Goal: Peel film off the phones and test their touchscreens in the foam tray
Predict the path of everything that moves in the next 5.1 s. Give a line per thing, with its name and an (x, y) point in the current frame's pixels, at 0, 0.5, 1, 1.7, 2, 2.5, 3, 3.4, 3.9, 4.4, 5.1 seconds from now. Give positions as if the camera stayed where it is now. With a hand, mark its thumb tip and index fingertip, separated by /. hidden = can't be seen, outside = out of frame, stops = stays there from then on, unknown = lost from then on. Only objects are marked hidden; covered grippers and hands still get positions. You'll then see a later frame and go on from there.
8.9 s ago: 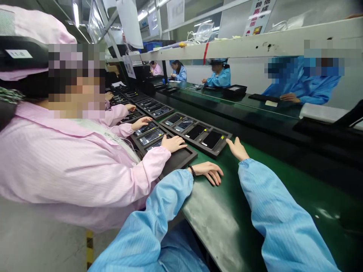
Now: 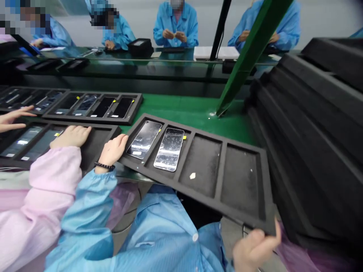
right hand: (257, 228)/(279, 219) (215, 168)/(206, 159) (184, 160)/(180, 155) (189, 159)/(181, 153) (186, 160)/(179, 153) (184, 154)/(179, 142) (177, 164)/(172, 162) (177, 159)/(176, 148) (180, 142)/(177, 136) (173, 150)/(170, 140) (170, 147)/(169, 142)

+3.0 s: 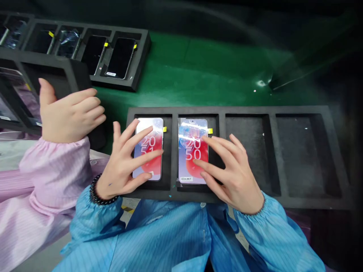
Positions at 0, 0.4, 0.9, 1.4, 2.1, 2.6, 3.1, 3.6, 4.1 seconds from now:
left hand: (149, 171)/(160, 154) (129, 153)/(142, 132) (131, 144)/(146, 125) (140, 148)/(149, 125) (134, 148)/(142, 123) (117, 172)/(138, 146) (166, 152)/(168, 134) (164, 144)/(165, 133) (161, 142)/(165, 139)
right hand: (205, 168)/(196, 162) (203, 159)/(203, 140) (216, 140)/(210, 126) (199, 144)/(194, 127) (196, 141)/(193, 130) (206, 155)/(198, 144) (222, 155)/(217, 144) (237, 171)/(228, 157) (239, 173)/(231, 159)

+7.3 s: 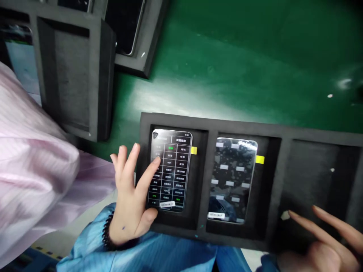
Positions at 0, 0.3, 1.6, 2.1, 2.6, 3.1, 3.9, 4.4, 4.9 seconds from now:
left hand: (156, 213)/(158, 159) (164, 207)/(164, 159) (168, 197)/(166, 146) (165, 201)/(166, 148) unknown

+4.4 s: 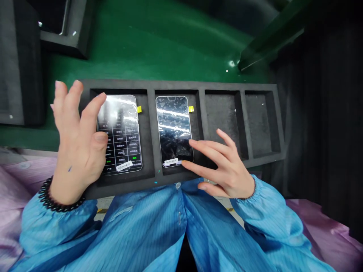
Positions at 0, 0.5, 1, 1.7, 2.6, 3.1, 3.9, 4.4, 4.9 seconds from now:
left hand: (104, 137)/(105, 94) (104, 137)/(105, 94) (107, 134)/(106, 92) (108, 133)/(107, 94) (108, 136)/(108, 94) (106, 134)/(106, 94) (108, 131)/(107, 95) (107, 131)/(108, 95) (108, 134)/(107, 95)
right hand: (196, 184)/(185, 163) (188, 182)/(174, 155) (192, 113)/(187, 107) (176, 115)/(172, 103) (195, 160)/(190, 150) (187, 161)/(175, 132) (163, 118)/(160, 102) (166, 136)/(162, 123) (171, 181)/(169, 173)

